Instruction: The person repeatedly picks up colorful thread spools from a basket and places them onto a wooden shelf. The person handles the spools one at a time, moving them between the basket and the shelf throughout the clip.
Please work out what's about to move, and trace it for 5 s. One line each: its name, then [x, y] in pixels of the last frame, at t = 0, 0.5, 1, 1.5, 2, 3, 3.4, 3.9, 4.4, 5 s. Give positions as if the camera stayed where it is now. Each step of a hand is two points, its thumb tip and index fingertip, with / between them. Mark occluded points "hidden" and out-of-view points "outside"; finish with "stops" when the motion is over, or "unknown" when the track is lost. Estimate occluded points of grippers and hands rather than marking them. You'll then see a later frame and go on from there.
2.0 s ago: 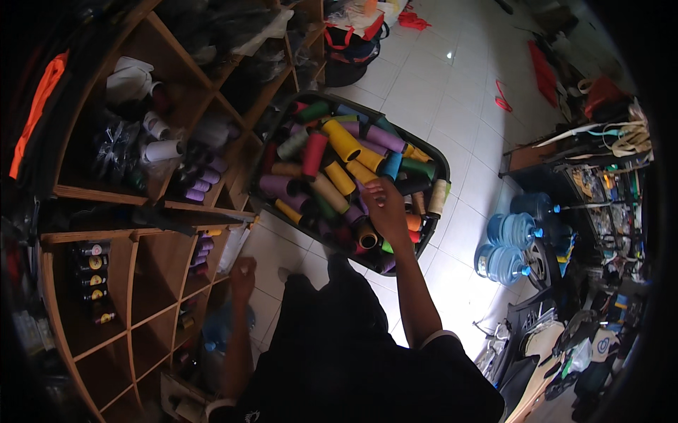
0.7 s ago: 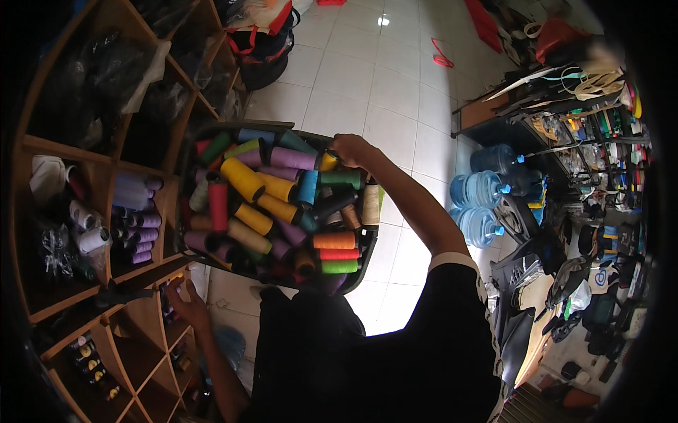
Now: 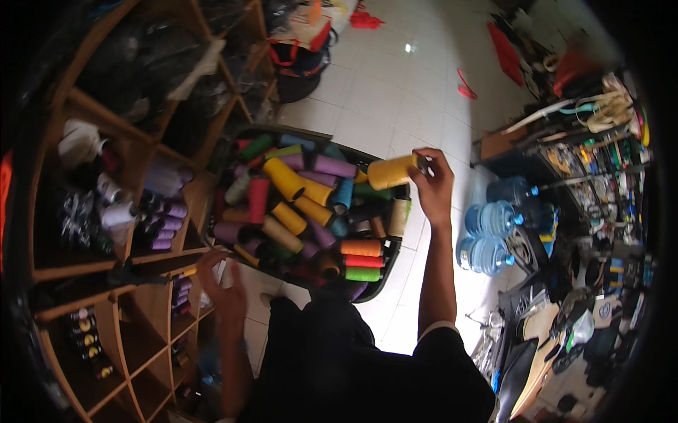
yellow thread spool in plastic wrap: [393, 171] [139, 308] [107, 358] [97, 352] stops
orange thread spool: [361, 247] [361, 247] [361, 247] [361, 247] [361, 247] [361, 247] [361, 247] [361, 247] [355, 249] [381, 252]
left hand: [236, 264]/[223, 253] [171, 321]/[156, 302] [131, 361]/[117, 362] [120, 351]/[105, 352] [121, 359]/[104, 357] [136, 367]/[137, 350] [145, 356]/[157, 331] [223, 306]/[222, 298] [276, 287]/[274, 281] [295, 282]/[292, 275]
right hand: [407, 169]/[412, 152] [164, 313]/[152, 276] [121, 355]/[106, 339] [108, 345]/[94, 336] [110, 346]/[100, 338] [152, 378]/[139, 369] [198, 320]/[195, 304] [365, 272]/[373, 266] [363, 261]/[369, 238] [384, 266]/[391, 246]

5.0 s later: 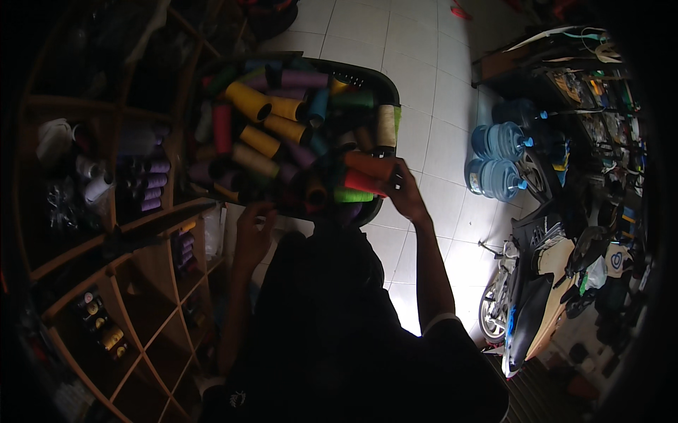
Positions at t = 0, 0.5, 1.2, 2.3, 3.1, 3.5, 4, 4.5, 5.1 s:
orange thread spool: [370, 166] [433, 189] [431, 192] [357, 170] [313, 101] [284, 113] [375, 69] [362, 77] [362, 77]
red thread spool: [363, 183] [418, 201] [416, 202] [345, 191] [293, 119] [265, 130] stops
bright green thread spool: [354, 196] [361, 190] [333, 197] [235, 206] [232, 211] [241, 207] [256, 181] [235, 208] [248, 221]
dark teal thread spool: hidden hidden [326, 170] [255, 192] [248, 205] [242, 191] [233, 172] [231, 183] [230, 196]
left hand: [277, 213]/[274, 205] [359, 201]/[355, 164] [337, 208]/[326, 173] [226, 210]/[224, 191] [220, 208]/[227, 192] [234, 205]/[230, 192] [274, 189]/[245, 167] [247, 209]/[218, 189] [260, 224]/[230, 198]
right hand: [377, 183]/[384, 160] [435, 206]/[442, 192] [428, 209]/[436, 196] [356, 192]/[362, 173] [316, 131]/[327, 103] [295, 128]/[303, 104] [373, 74]/[380, 64] [345, 169]/[342, 159] [328, 177]/[332, 175]

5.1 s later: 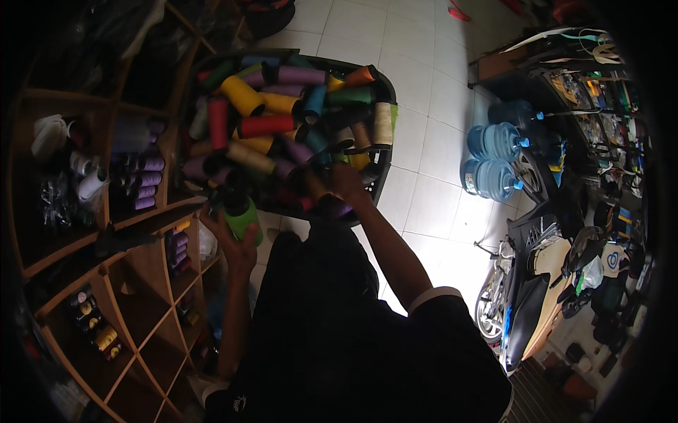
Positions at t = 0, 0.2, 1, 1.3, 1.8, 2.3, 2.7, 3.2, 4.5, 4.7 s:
bright green thread spool: [243, 219] [246, 218] [253, 212] [280, 201] [355, 187] [361, 169] [347, 176] stops
dark teal thread spool: [224, 194] [224, 198] [230, 188] [252, 177] hidden hidden hidden hidden hidden hidden
brown thread spool in plastic wrap: hidden hidden hidden [340, 175] [437, 175] [435, 172] [405, 173] [181, 240] [98, 324] [98, 327]
left hand: [255, 223]/[225, 195] [260, 225]/[230, 194] [271, 223]/[239, 187] [298, 218]/[272, 179] [355, 202]/[352, 172] [356, 184]/[360, 164] [337, 199]/[327, 167] [231, 247]/[196, 228] [124, 320]/[105, 322] [129, 325]/[107, 325]
right hand: [324, 176]/[327, 175] [324, 179]/[327, 176] [323, 183]/[323, 165] [340, 182]/[342, 158] [436, 193]/[455, 177] [435, 190]/[457, 171] [409, 187]/[429, 161] [222, 240]/[206, 187] [111, 313]/[97, 304] [114, 313]/[103, 312]

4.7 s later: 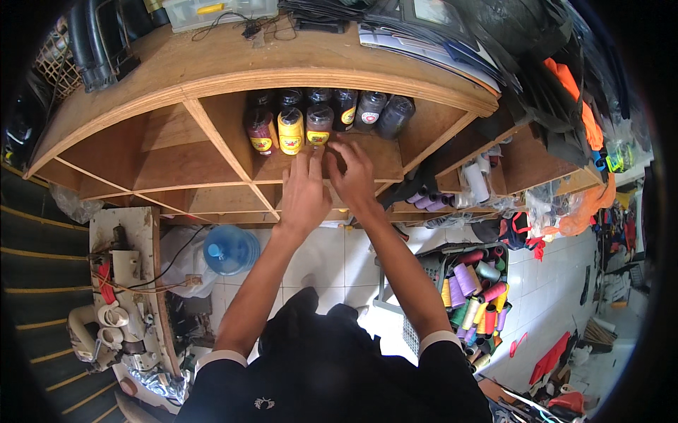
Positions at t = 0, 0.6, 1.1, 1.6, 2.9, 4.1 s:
bright green thread spool: [458, 361] [458, 361] [458, 361] [458, 361] [442, 360] [439, 368]
left hand: [316, 186]/[317, 143] [316, 197]/[317, 159] [268, 295]/[271, 289] [297, 271]/[295, 272] [438, 328]/[436, 312] [447, 325]/[454, 324]
right hand: [329, 158]/[333, 139] [329, 169]/[329, 150] [362, 320]/[364, 322] [430, 361]/[433, 364] [430, 365]/[443, 361] [444, 342]/[449, 338]

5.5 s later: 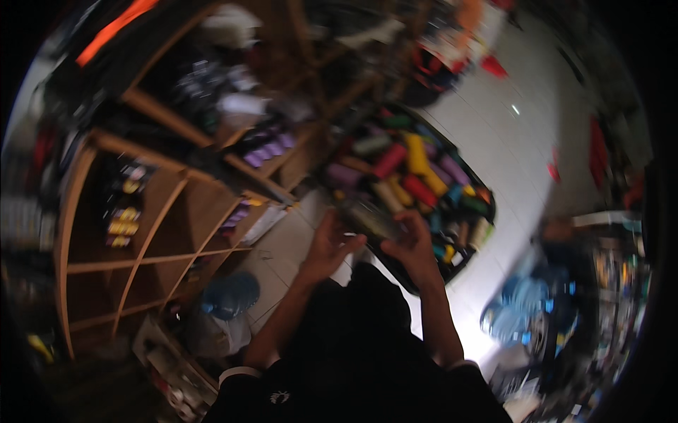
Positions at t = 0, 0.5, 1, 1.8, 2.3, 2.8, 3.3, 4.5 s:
gray thread spool in plastic wrap: [371, 220] [199, 227] [145, 185] [133, 192] stops
dark pink thread spool: [389, 243] [389, 243] [389, 243] [389, 243] [389, 243] [389, 243] [389, 243] [436, 262]
left hand: [364, 241]/[352, 206] [226, 236]/[205, 224] [162, 188]/[151, 183] [158, 201]/[141, 196] [158, 204]/[141, 198] [220, 273]/[218, 275] [263, 287]/[260, 285] [358, 227]/[366, 220]
right hand: [381, 247]/[392, 214] [225, 238]/[222, 207] [167, 191]/[165, 168] [159, 193]/[152, 175] [159, 198]/[152, 176] [229, 245]/[233, 241] [403, 275]/[409, 272] [452, 266]/[456, 263]

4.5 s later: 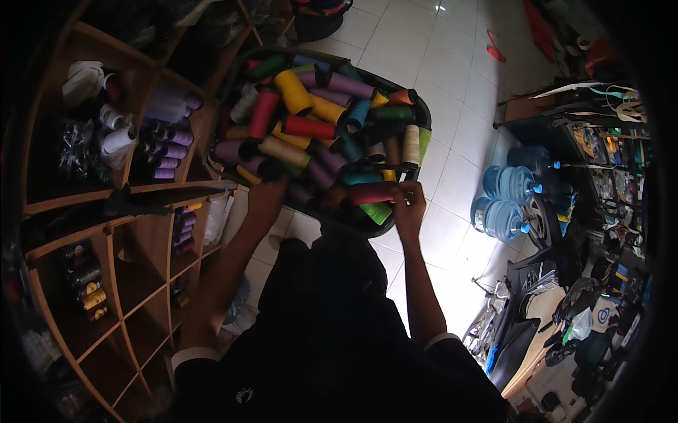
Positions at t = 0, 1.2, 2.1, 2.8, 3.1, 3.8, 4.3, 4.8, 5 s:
blue thread spool in plastic wrap: hidden [294, 191] [171, 247] [118, 264] [91, 249] [88, 239] stops
left hand: [276, 192]/[281, 181] [281, 202]/[281, 198] [173, 276]/[161, 271] [139, 281]/[115, 278] [110, 265]/[96, 261] [109, 256]/[101, 256] [112, 267]/[107, 266] [182, 299]/[181, 307] [207, 314]/[201, 318]
right hand: [395, 190]/[399, 185] [403, 191]/[409, 186] [184, 252]/[178, 205] [129, 271]/[116, 245] [103, 253]/[89, 235] stops

